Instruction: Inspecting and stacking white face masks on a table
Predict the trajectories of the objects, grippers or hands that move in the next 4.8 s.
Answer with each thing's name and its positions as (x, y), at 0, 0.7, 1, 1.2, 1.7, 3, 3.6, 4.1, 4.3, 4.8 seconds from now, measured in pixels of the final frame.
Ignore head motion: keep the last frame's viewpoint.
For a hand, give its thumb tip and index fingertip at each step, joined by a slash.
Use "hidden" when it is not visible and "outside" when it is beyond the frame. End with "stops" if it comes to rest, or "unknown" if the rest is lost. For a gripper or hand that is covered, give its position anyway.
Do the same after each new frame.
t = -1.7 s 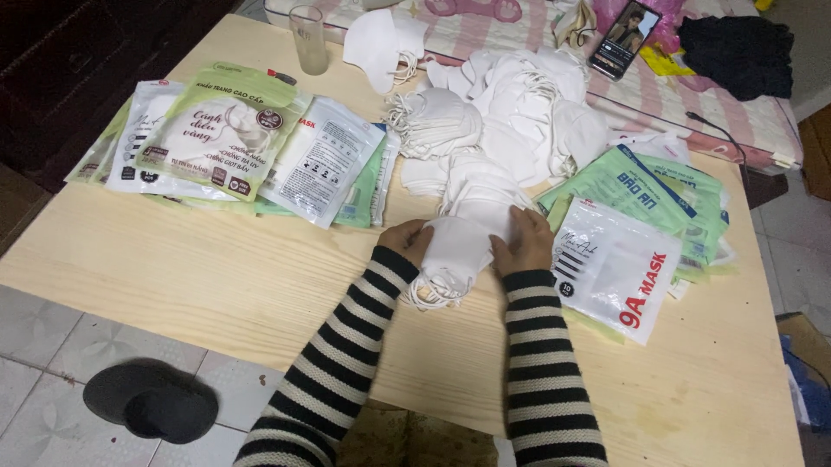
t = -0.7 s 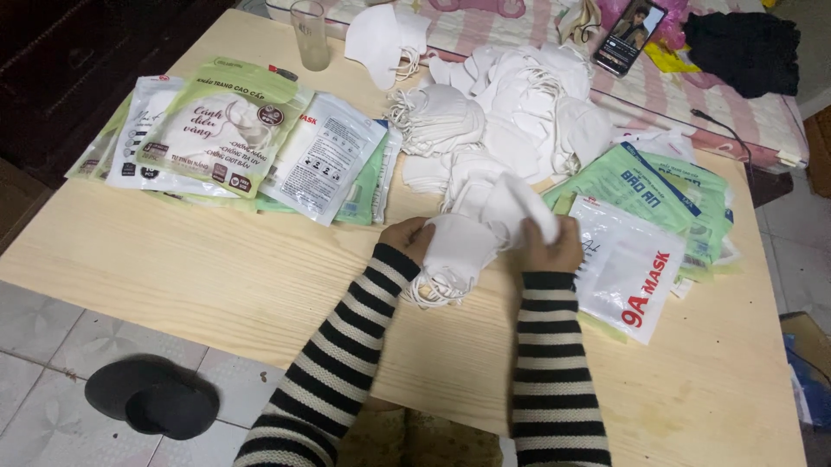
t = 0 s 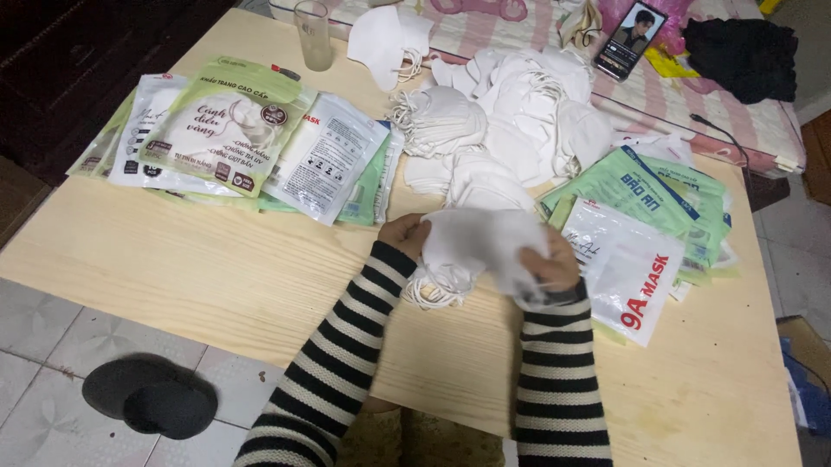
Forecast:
white face mask: (504, 249) (462, 242) (457, 256) (458, 257) (458, 258) hidden hidden hidden hidden hidden
white face mask: hidden hidden (497, 211) (505, 215) (540, 219) (503, 231) (455, 252) (456, 253) (456, 252) hidden
white face mask: hidden hidden hidden hidden hidden hidden (536, 213) (536, 213) (535, 214) (479, 234)
left hand: (427, 221)/(432, 219) (428, 220)/(433, 214) (431, 225)/(434, 222) (429, 229)/(432, 226) (428, 230)/(431, 228) (429, 216)/(431, 216) (430, 229)/(429, 199) (431, 229)/(442, 225) (431, 230)/(442, 226) (427, 215)/(427, 225)
right hand: (528, 243)/(533, 243) (514, 220)/(534, 213) (508, 229)/(526, 220) (529, 219)/(537, 217) (577, 217)/(586, 216) (535, 219)/(540, 217) (496, 231)/(497, 225) (494, 233)/(492, 223) (509, 231)/(512, 215) (449, 266)/(449, 254)

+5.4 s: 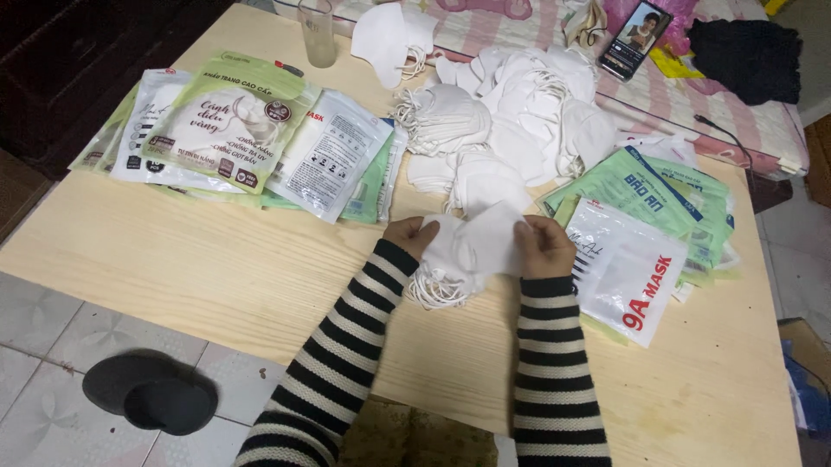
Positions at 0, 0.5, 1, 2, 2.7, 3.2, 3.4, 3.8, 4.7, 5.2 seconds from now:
white face mask: (487, 243) (464, 254) (453, 260) (458, 256) (456, 256) hidden hidden hidden hidden hidden
white face mask: hidden hidden hidden (493, 200) (480, 193) (457, 250) (456, 249) hidden hidden hidden
white face mask: hidden hidden hidden hidden hidden (484, 182) (488, 187) (482, 188) (453, 233) (466, 252)
white face mask: hidden hidden hidden hidden hidden hidden hidden hidden (468, 178) (485, 184)
left hand: (435, 223)/(437, 229) (433, 222)/(439, 237) (448, 222)/(452, 235) (433, 232)/(443, 226) (429, 208)/(439, 225) (439, 226)/(436, 224) (433, 225)/(431, 225) (424, 213)/(431, 212) (424, 213)/(428, 208) (442, 225)/(439, 220)
right hand: (516, 224)/(522, 218) (483, 241)/(488, 230) (471, 232)/(476, 227) (493, 229)/(504, 215) (496, 233)/(497, 227) (492, 226)/(489, 220) (481, 221)/(488, 204) (495, 211)/(494, 206) (468, 242)/(465, 234) (488, 198)/(526, 176)

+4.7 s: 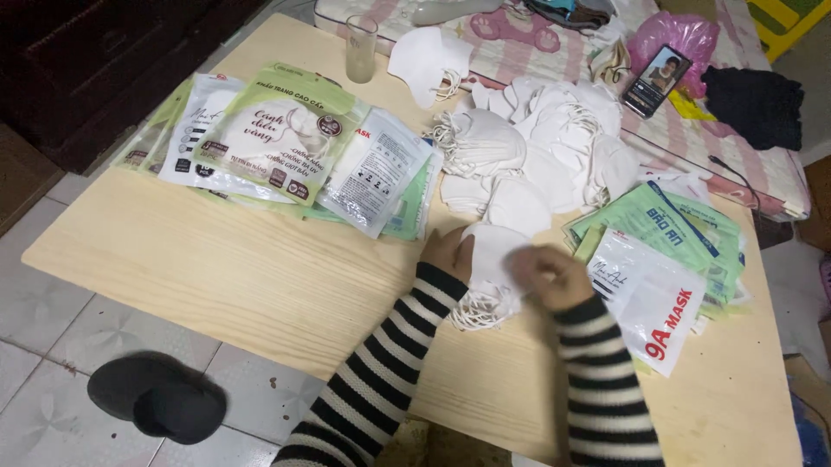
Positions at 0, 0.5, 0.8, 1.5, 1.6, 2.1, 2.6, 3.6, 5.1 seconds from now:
white face mask: (496, 257) (503, 275) (503, 275) hidden hidden hidden hidden hidden hidden
white face mask: (518, 205) (520, 210) (520, 213) (523, 269) (513, 271) (533, 260) (503, 277) (509, 277) hidden
white face mask: hidden hidden hidden (522, 205) (522, 205) (522, 205) (522, 205) (524, 207) (522, 279)
left hand: (469, 236)/(470, 230) (482, 247)/(474, 242) (479, 248)/(474, 244) (468, 239)/(472, 240) (471, 235)/(475, 235) (474, 246)/(476, 222) (480, 252)/(487, 230) (479, 256)/(494, 251) (484, 239)/(487, 239)
right hand: (514, 267)/(510, 259) (522, 224)/(558, 204) (541, 217)/(556, 210) (567, 255)/(571, 248) (554, 258)/(556, 253) (571, 256)/(575, 254) (530, 260)/(535, 257) (557, 206)/(566, 205) (542, 265)/(550, 254)

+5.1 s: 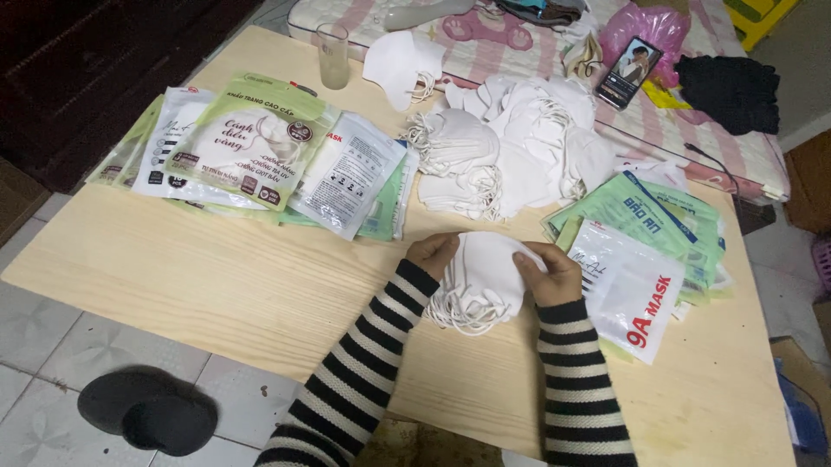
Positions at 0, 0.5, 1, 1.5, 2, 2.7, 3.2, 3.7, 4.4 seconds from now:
stack of white face masks: (471, 292) (472, 297) (468, 286) (473, 300) (468, 289) (466, 288) (498, 232) (507, 216) (507, 216)
white face mask: (493, 269) (490, 277) (536, 276) (492, 285) (534, 279) (441, 218) (428, 223) (444, 234) (462, 260)
white face mask: hidden hidden hidden hidden hidden hidden hidden (501, 244) (538, 263)
left hand: (457, 232)/(461, 233) (465, 236)/(466, 237) (454, 240)/(459, 232) (466, 248)/(467, 244) (457, 244)/(462, 239) (393, 209)/(400, 210) (384, 209)/(390, 210) (404, 214)/(406, 204) (429, 229)/(438, 221)
right hand: (516, 255)/(523, 244) (501, 265)/(508, 253) (565, 257)/(572, 249) (508, 261)/(515, 252) (551, 253)/(555, 248) (484, 268)/(501, 239) (497, 239)/(526, 202) (491, 250)/(513, 209) (565, 256)/(581, 241)

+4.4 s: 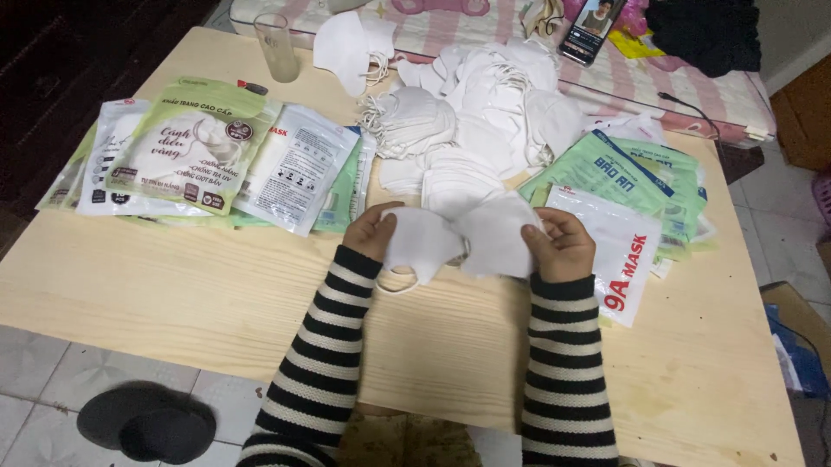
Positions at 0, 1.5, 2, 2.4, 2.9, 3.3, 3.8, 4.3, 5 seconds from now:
white face mask: (421, 243) (418, 274) hidden hidden hidden hidden hidden hidden hidden
white face mask: (500, 236) (448, 265) (439, 274) (445, 273) (439, 283) (439, 278) (437, 280) (439, 280) (447, 281)
left hand: (387, 214)/(395, 205) (420, 226)/(429, 225) (426, 238)/(433, 238) (419, 232)/(427, 231) (432, 241)/(442, 244) (427, 236)/(436, 237) (435, 236)/(446, 241) (433, 233)/(443, 245) (434, 247)/(438, 241)
right hand: (526, 226)/(542, 208) (463, 246)/(466, 230) (450, 249)/(450, 229) (466, 245)/(463, 240) (449, 252)/(450, 239) (453, 246)/(456, 242) (451, 244)/(453, 242) (451, 245)/(455, 243) (464, 223)/(483, 191)

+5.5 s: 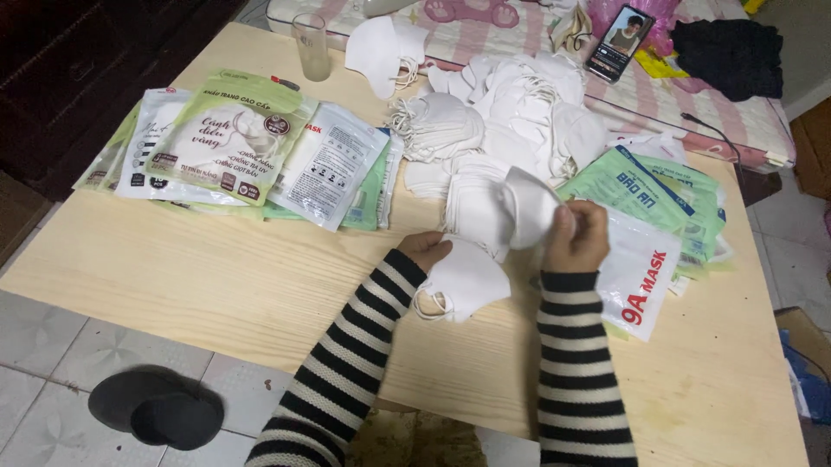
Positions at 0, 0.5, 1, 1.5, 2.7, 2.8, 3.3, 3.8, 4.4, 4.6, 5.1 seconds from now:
white face mask: (528, 208) (461, 260) (464, 265) (462, 263) hidden hidden hidden hidden hidden hidden hidden
white face mask: hidden hidden (496, 209) (513, 214) (460, 255) (461, 256) (458, 258) (456, 257) hidden hidden hidden
white face mask: hidden hidden hidden hidden hidden hidden (493, 206) (528, 203) (453, 255) stops
left hand: (449, 243)/(454, 242) (434, 224)/(437, 222) (445, 234)/(451, 230) (443, 233)/(448, 229) (435, 226)/(441, 222) (434, 226)/(439, 222) (435, 230)/(438, 226) (431, 229)/(434, 224) (430, 227)/(433, 224) (435, 231)/(439, 224) (439, 234)/(442, 227)
right hand: (562, 205)/(567, 206) (493, 245)/(495, 239) (503, 226)/(534, 196) (549, 213)/(554, 214) (508, 224)/(513, 227) (525, 218)/(530, 220) (501, 226)/(524, 206) (563, 216)/(565, 216) (486, 237)/(489, 238) (498, 228)/(518, 211) (498, 230)/(532, 198)

